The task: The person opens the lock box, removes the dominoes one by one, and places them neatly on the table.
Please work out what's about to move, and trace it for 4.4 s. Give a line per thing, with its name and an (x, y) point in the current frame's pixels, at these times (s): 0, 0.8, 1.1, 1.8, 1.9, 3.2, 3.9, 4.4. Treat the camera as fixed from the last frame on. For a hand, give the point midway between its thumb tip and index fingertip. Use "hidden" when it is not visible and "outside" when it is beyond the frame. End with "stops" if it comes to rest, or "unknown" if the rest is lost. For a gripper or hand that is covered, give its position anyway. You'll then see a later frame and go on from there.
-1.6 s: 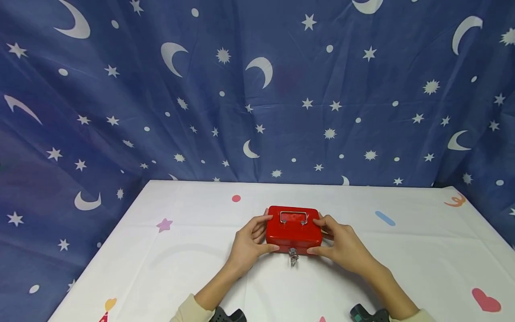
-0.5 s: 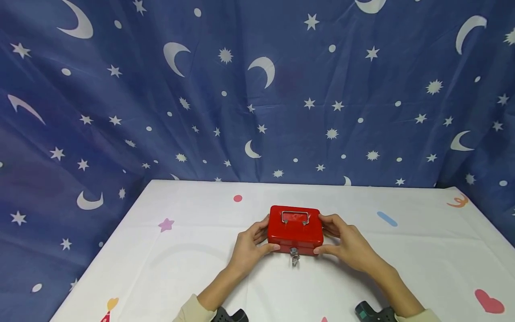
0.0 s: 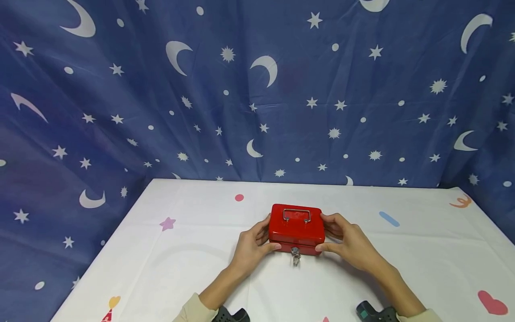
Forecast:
red metal lock box with hinged lid: (297, 228) (297, 227) (298, 227) (295, 225) (295, 225) (296, 219) stops
left hand: (275, 229) (275, 228) (275, 225) (274, 215) stops
right hand: (317, 235) (318, 230) (319, 226) (317, 218) (317, 216) (321, 206) (321, 205) (319, 202)

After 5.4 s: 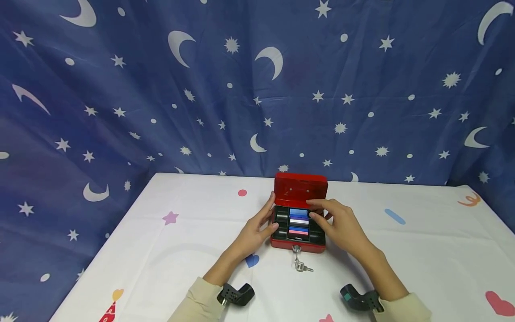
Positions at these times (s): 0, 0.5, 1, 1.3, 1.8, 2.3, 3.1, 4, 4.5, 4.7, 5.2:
light blue domino: (299, 212) (299, 212) (299, 212) (297, 211) (297, 213) (297, 214) (299, 213) (311, 207) (330, 206) (336, 205) (340, 209)
right hand: (308, 210) (300, 214) (300, 213) (299, 214) (300, 215) (300, 216) (300, 213) (315, 206) (334, 204) (341, 204) (343, 208)

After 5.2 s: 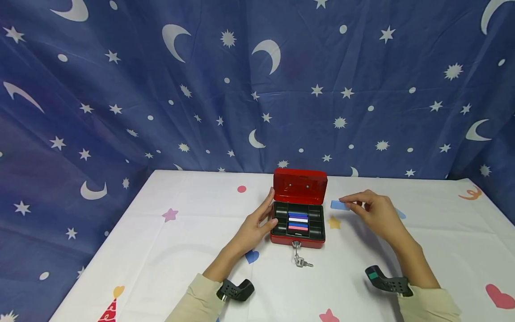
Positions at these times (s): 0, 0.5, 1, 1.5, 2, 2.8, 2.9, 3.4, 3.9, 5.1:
right hand: (343, 204) (341, 210) (339, 212) (338, 212) (337, 211) (337, 212) (337, 212) (336, 210) (335, 199) (300, 214)

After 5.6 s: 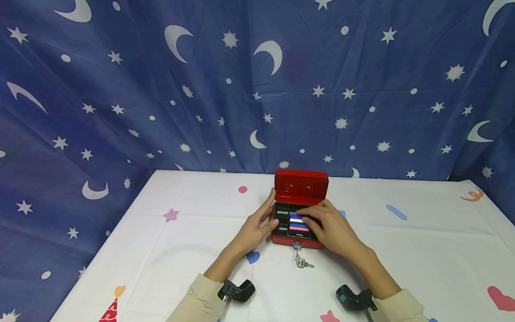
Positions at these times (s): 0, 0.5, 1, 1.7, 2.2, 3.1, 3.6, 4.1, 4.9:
dark blue domino: (299, 216) (298, 215) (298, 215) (298, 214) (299, 214) (318, 203) (336, 201) (350, 206) (360, 216)
right hand: (300, 217) (300, 217) (300, 217) (299, 216) (301, 214) (323, 204) (341, 202) (353, 205) (362, 213)

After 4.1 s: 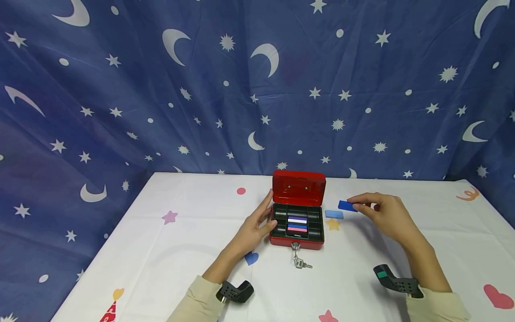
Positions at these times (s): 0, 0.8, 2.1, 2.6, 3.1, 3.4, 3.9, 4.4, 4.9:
dark blue domino: (348, 206) (357, 216) stops
right hand: (351, 205) (359, 213) (354, 215) (354, 215) (354, 215) (354, 215) (354, 215) (355, 211) (350, 203)

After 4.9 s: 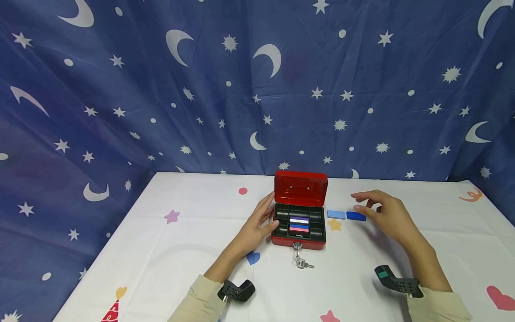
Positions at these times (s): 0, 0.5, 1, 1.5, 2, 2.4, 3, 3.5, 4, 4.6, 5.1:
purple domino: (299, 217) (299, 217) (299, 217) (299, 217) (299, 217) (298, 217) (298, 218) (298, 218) (299, 215) (310, 211) (333, 215)
right hand: (353, 203) (340, 201) (325, 204) (306, 212) (299, 219) (300, 219) (301, 221) (301, 220) (302, 217) (314, 212) (338, 216)

